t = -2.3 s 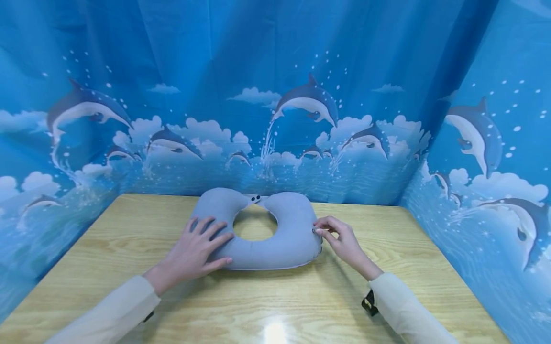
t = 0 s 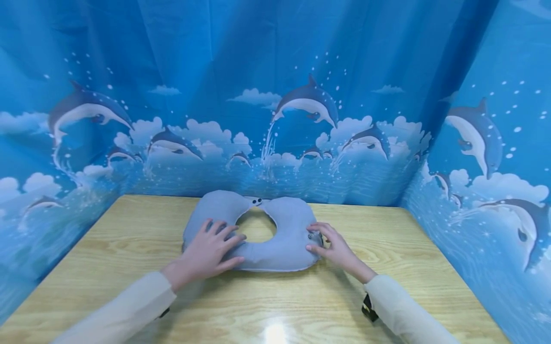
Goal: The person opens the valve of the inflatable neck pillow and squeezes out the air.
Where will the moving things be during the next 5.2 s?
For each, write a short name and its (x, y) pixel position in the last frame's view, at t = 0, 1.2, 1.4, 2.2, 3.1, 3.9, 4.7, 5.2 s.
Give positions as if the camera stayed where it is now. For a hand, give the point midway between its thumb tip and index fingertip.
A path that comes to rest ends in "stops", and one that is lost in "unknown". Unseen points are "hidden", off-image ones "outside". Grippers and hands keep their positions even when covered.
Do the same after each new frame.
left hand: (244, 249) (289, 243) (293, 242) (291, 246) (291, 250) (291, 254) (291, 256) (286, 252)
right hand: (306, 238) (303, 242) (303, 242) (305, 244) (306, 248) (305, 250) (303, 252) (302, 254)

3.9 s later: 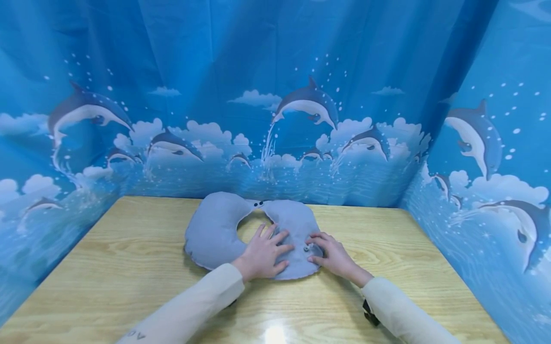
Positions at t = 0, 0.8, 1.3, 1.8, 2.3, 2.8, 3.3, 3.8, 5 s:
left hand: (292, 255) (291, 257) (286, 254) (264, 246) (252, 247) (251, 252) (251, 254) (252, 256) (247, 245)

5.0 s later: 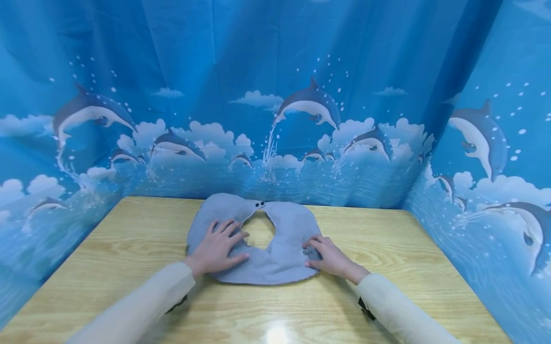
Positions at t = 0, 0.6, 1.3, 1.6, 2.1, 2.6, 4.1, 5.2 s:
left hand: (248, 245) (241, 234) (240, 238) (240, 239) (240, 239) (240, 241) (234, 226) (236, 230)

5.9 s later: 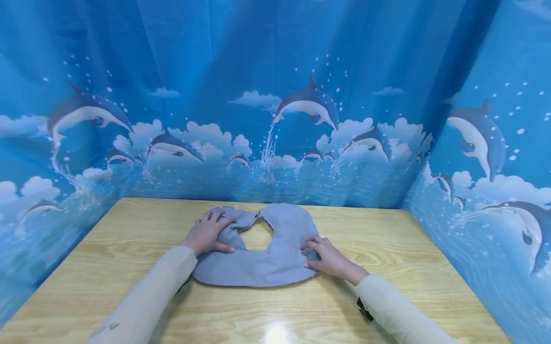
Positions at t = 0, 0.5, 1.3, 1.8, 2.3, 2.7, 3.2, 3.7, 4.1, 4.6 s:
left hand: (235, 235) (236, 238) (240, 237) (241, 241) (245, 240) (244, 241) (244, 242) (232, 251) stops

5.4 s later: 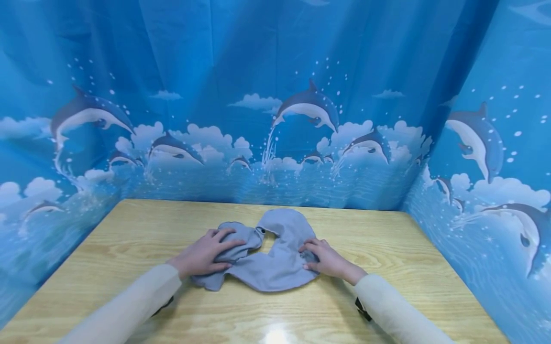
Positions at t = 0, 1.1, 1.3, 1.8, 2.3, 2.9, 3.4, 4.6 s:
left hand: (238, 253) (241, 260) (242, 257) (242, 255) (235, 259) (233, 260) (236, 257) (250, 251)

